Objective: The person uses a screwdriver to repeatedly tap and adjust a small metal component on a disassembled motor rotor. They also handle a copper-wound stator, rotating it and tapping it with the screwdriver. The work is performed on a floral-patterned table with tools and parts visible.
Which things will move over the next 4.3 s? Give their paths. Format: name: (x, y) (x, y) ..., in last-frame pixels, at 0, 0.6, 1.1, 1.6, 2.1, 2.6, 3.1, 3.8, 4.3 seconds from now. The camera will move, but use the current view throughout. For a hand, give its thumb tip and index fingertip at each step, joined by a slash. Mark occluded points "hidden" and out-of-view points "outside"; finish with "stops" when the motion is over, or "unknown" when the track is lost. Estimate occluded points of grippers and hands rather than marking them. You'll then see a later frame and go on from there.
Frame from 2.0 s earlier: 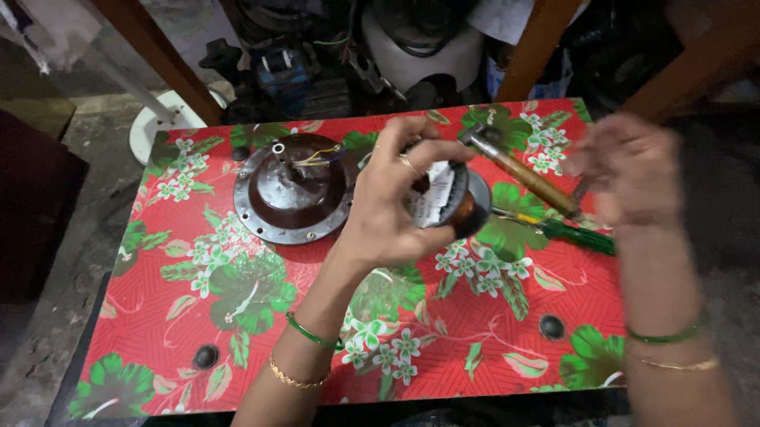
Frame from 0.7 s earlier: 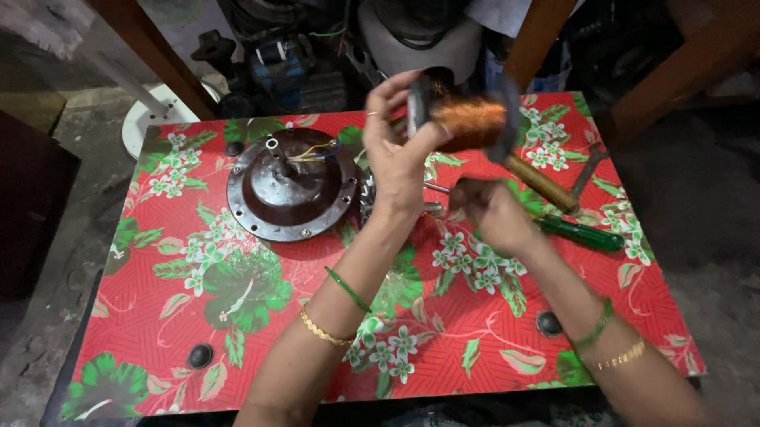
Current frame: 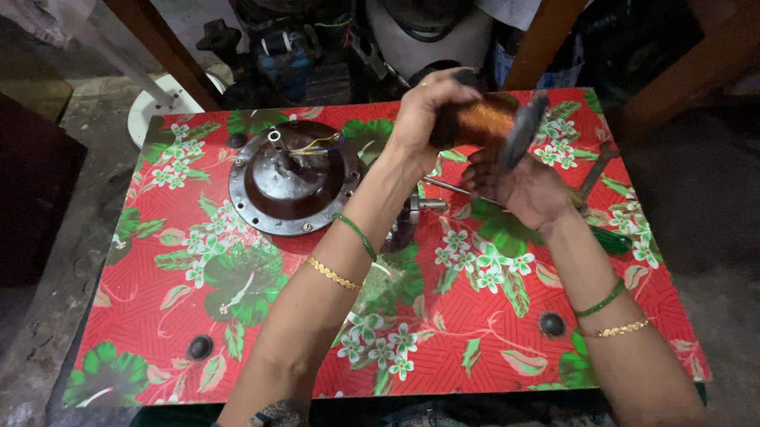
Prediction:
spool of copper wire: (487, 121) (502, 135) (498, 154) (454, 173) stops
slotted motor stator with shaft: (400, 216) (400, 216) (400, 216) (391, 197) (381, 198) (382, 209) (384, 207) stops
left hand: (459, 88)/(467, 77) (491, 155)/(507, 99) (448, 215)/(434, 100) (422, 228)/(386, 142) (414, 255)/(391, 148) (421, 253)/(391, 152) (419, 247)/(392, 152) (424, 254)/(392, 153) (424, 251)/(393, 153)
right hand: (520, 143)/(479, 151) (490, 173)/(523, 121) (471, 176)/(508, 133) (459, 196)/(466, 149) (419, 222)/(421, 210) (419, 225)/(423, 221) (406, 234)/(416, 227) (473, 175)/(481, 182) (433, 213)/(435, 173)

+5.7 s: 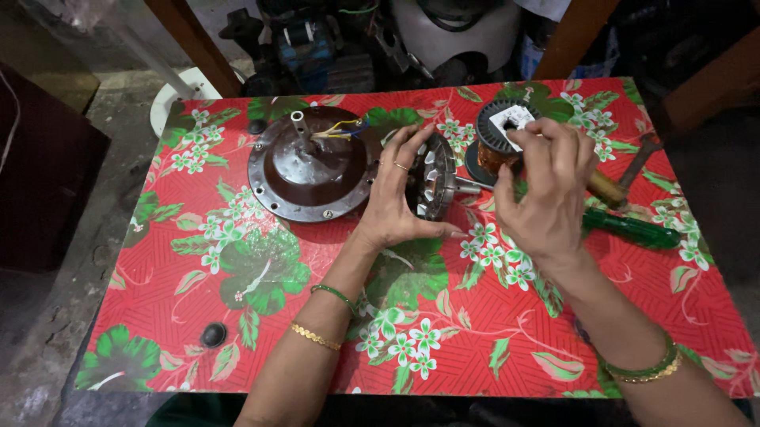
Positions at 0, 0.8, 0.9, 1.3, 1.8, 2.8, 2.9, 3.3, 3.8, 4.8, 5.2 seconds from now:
right hand: (509, 169)/(518, 147) (469, 215)/(470, 215) (473, 220)/(470, 221) (516, 173)/(505, 167) (494, 186)/(493, 138) (525, 171)/(537, 181) (541, 163)/(552, 174) (463, 198)/(468, 168) (454, 212)/(446, 192) (462, 210)/(467, 204) (448, 223)/(438, 199)

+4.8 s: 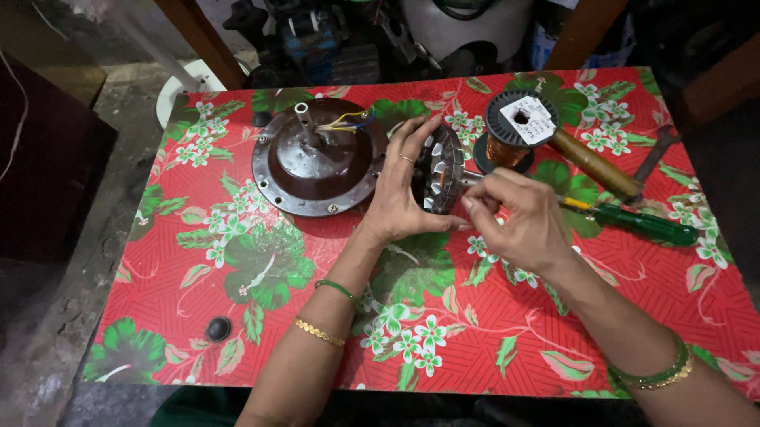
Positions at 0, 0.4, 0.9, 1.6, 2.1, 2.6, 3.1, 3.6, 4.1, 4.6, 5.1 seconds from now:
right hand: (469, 203)/(474, 198) (454, 218)/(444, 193) (539, 152)/(560, 148) (464, 212)/(471, 212) (486, 180)/(489, 177) (462, 176)/(475, 174) (514, 150)/(522, 159) (516, 175)/(508, 149) (467, 208)/(471, 208) (516, 160)/(517, 167) (486, 176)/(491, 148)

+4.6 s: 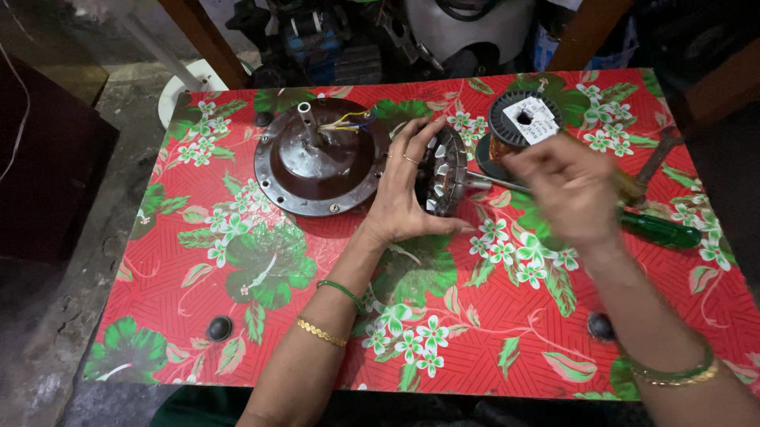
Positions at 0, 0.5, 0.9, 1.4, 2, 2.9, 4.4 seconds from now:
right hand: (519, 160)/(520, 168) (490, 176)/(495, 148) (472, 216)/(472, 210) (462, 214)/(464, 212) (537, 144)/(542, 151) (478, 191)/(479, 182) (513, 162)/(523, 129)

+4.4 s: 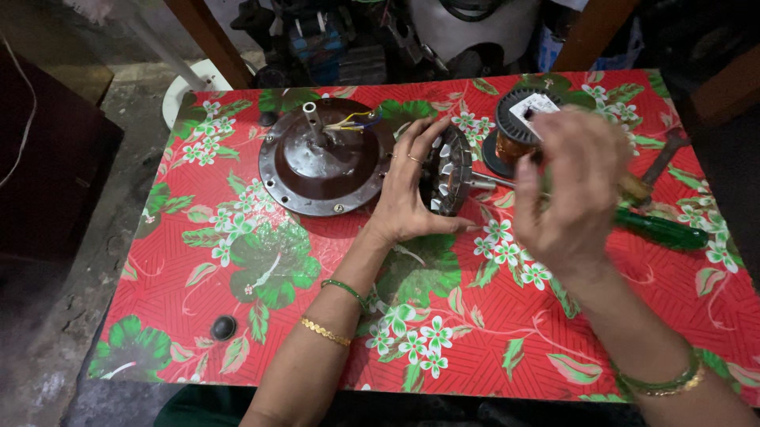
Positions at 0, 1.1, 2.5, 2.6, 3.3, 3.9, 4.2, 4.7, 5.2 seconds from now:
right hand: (518, 161)/(528, 128) (472, 248)/(466, 240) (480, 210)/(483, 212) (480, 216)/(482, 215) (538, 148)/(544, 158) (543, 160)/(544, 125) (480, 193)/(480, 165) (479, 183)/(477, 168) (537, 161)/(550, 172)

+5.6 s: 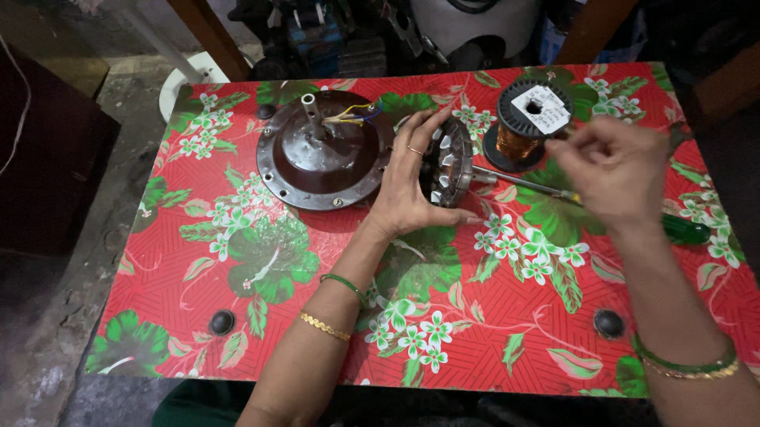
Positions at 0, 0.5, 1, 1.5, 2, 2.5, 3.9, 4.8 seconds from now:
spool of copper wire: (526, 125) (526, 125) (526, 125) (526, 125) (526, 125) (526, 125) (502, 115) (461, 125)
slotted motor stator with shaft: (450, 161) (453, 161) (451, 161) (453, 161) (452, 163) (451, 162) (457, 182) (457, 182)
left hand: (472, 223)/(444, 111) (474, 222)/(445, 112) (467, 218)/(445, 111) (470, 221)/(446, 112) (472, 223)/(445, 112) (475, 229)/(444, 112) (475, 161)/(426, 111) (394, 136)/(399, 117)
right hand: (547, 145)/(560, 155) (491, 181)/(500, 131) (475, 203)/(474, 199) (482, 180)/(486, 167) (555, 148)/(570, 142) (564, 119)/(595, 99) (534, 169)/(570, 102) (543, 180)/(555, 138)

